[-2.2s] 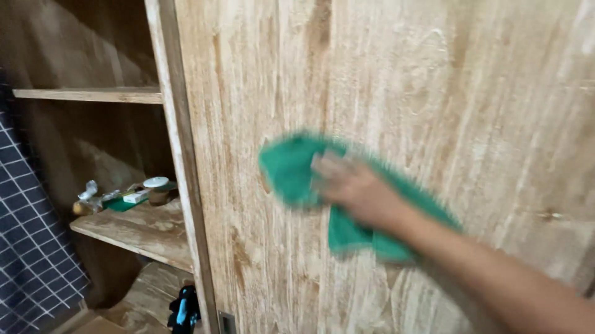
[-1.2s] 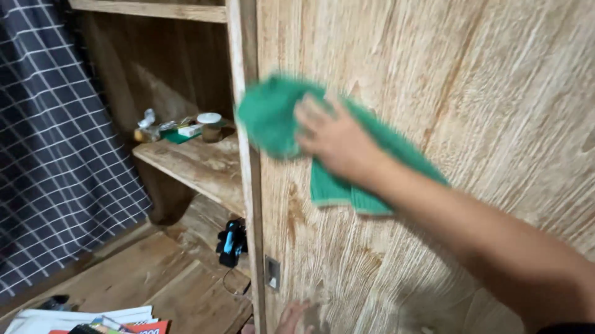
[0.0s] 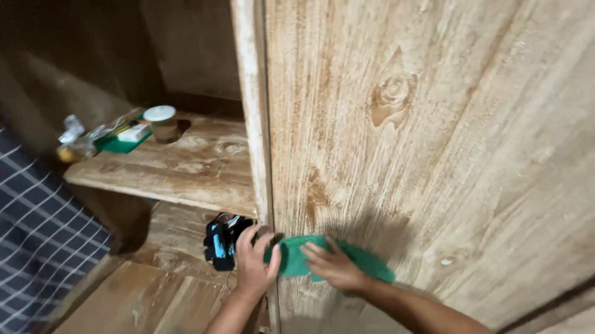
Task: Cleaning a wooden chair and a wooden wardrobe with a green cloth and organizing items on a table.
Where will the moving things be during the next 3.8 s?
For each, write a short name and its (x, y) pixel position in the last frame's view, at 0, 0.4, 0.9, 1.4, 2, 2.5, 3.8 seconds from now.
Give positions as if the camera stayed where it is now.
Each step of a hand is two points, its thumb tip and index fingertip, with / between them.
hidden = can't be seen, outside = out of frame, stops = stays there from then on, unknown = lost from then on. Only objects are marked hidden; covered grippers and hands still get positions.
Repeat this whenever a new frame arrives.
green cloth: (321, 258) (429, 138) (512, 137) (453, 277) (509, 288) (564, 276) outside
left hand: (277, 247)/(269, 234) (297, 252)/(291, 237) (340, 258)/(338, 243) (434, 281)/(431, 251) (466, 290)/(456, 258) (510, 297)/(503, 263) outside/(594, 259)
right hand: (319, 269)/(305, 257) (415, 164)/(405, 144) (516, 154)/(511, 139) (461, 284)/(452, 273) (513, 282)/(513, 265) outside outside

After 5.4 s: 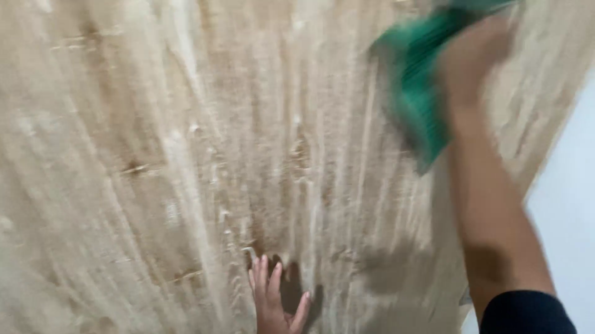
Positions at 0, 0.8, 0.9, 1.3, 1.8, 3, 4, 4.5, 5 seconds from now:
green cloth: (426, 79) (400, 206) (452, 164) (441, 228) (502, 239) (308, 301) (157, 308) outside outside
left hand: (307, 292)/(276, 264) (395, 259)/(374, 231) (392, 263)/(368, 235) (407, 272)/(388, 241) (399, 296)/(380, 272) outside outside outside outside
right hand: (438, 53)/(444, 33) (413, 194)/(400, 187) (466, 165)/(464, 153) (444, 214)/(441, 207) (499, 234)/(505, 219) (304, 312)/(289, 304) (171, 330)/(156, 332) outside outside

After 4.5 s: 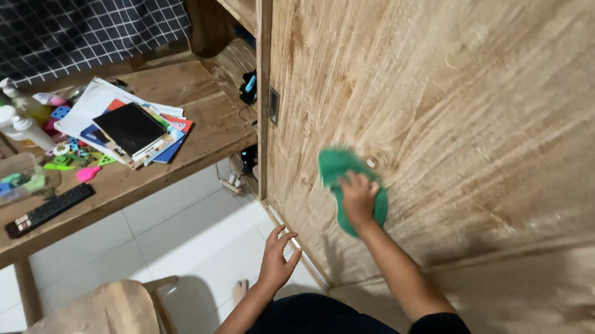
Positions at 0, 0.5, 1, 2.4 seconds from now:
green cloth: (351, 188) (311, 178) (280, 139) (287, 132)
left hand: (301, 251)/(297, 235) (263, 189)/(262, 175) (242, 166)/(243, 154) (225, 161)/(220, 147)
right hand: (350, 188)/(343, 178) (301, 173)/(298, 167) (273, 137)/(271, 132) (284, 146)/(280, 137)

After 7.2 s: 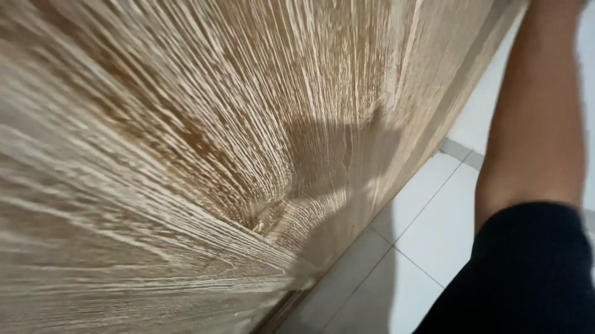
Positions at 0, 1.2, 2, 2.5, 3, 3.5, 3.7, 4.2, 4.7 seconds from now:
green cloth: hidden (380, 210) (285, 296) outside hidden hidden hidden hidden hidden
right hand: outside (378, 201)/(382, 197) (258, 303)/(261, 291) outside unknown

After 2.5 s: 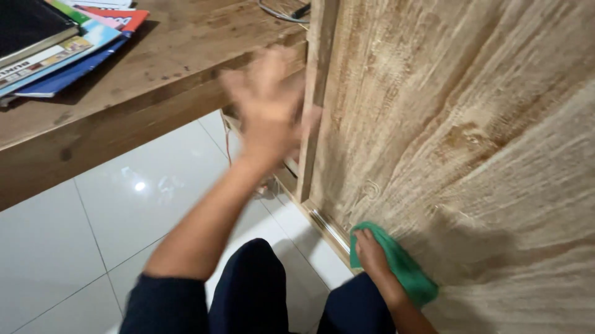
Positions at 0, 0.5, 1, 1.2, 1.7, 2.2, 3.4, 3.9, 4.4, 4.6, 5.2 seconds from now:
green cloth: (395, 262) (268, 75) (236, 29) (228, 24) (210, 12) outside (215, 1) outside stops
stack of notebooks and papers: (56, 42) (56, 42) (56, 42) (56, 42) (56, 42) (56, 42) (64, 94) (90, 114) (109, 115) (116, 115) (134, 103)
left hand: (313, 106)/(306, 71) (232, 82)/(190, 48) (225, 103)/(183, 56) (222, 116)/(181, 60) (114, 101)/(99, 60) outside outside (12, 93)/outside (2, 100)/(12, 118) (11, 88)/(4, 103) (39, 75)/(38, 76)
right hand: (359, 240)/(356, 231) (284, 77)/(285, 53) (220, 51)/(211, 18) (197, 49)/(192, 5) (199, 18)/outside (161, 6)/outside (198, 15)/outside (81, 33)/(101, 17) (89, 32)/(116, 25) (111, 33)/(125, 47) (143, 30)/(141, 35)

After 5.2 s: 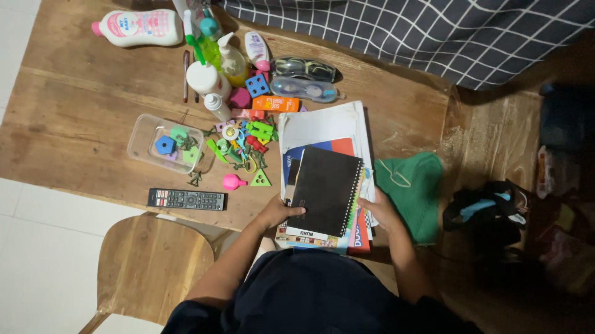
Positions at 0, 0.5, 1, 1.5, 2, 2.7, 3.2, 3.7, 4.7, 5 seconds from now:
green cloth: (410, 193) (405, 190) (391, 114) (429, 124) (413, 152) (413, 151) (394, 117) (375, 174) (321, 212) (322, 163)
stack of notebooks and papers: (325, 184) (317, 179) (270, 174) (314, 177) (345, 174) (351, 174) (312, 178) (288, 194) (401, 165) (401, 165)
left hand: (302, 210)/(301, 198) (293, 210)/(293, 195) (257, 210)/(254, 201) (295, 201)/(293, 192) (321, 195)/(310, 181) (341, 198)/(321, 180) (294, 202)/(282, 180) (268, 226)/(257, 210) (310, 182)/(310, 169) (229, 223)/(224, 212)
right hand: (358, 199)/(358, 184) (384, 173)/(412, 158) (376, 104)/(383, 86) (416, 107)/(426, 92) (401, 139)/(412, 127) (401, 136)/(413, 126) (383, 107)/(390, 92) (361, 166)/(353, 153) (332, 212)/(333, 196) (319, 160)/(320, 143)

